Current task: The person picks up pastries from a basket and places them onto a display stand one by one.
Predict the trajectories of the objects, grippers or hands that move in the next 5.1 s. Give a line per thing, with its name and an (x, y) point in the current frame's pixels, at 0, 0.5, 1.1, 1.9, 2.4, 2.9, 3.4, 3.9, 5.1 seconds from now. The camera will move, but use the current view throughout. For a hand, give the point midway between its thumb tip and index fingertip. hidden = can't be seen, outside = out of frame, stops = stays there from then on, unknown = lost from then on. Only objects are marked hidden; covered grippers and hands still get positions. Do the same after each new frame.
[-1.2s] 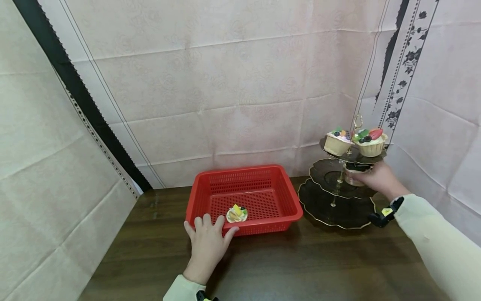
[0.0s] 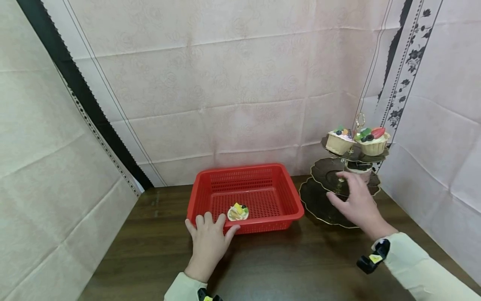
cream cupcake with yellow fruit topping: (238, 212) (238, 212) (238, 212) (237, 212) (239, 209) (249, 198) (275, 182) (306, 173) (335, 172)
right hand: (331, 184) (280, 191) (242, 199) (235, 214) (236, 209) (246, 197) (273, 180) (306, 170) (335, 171)

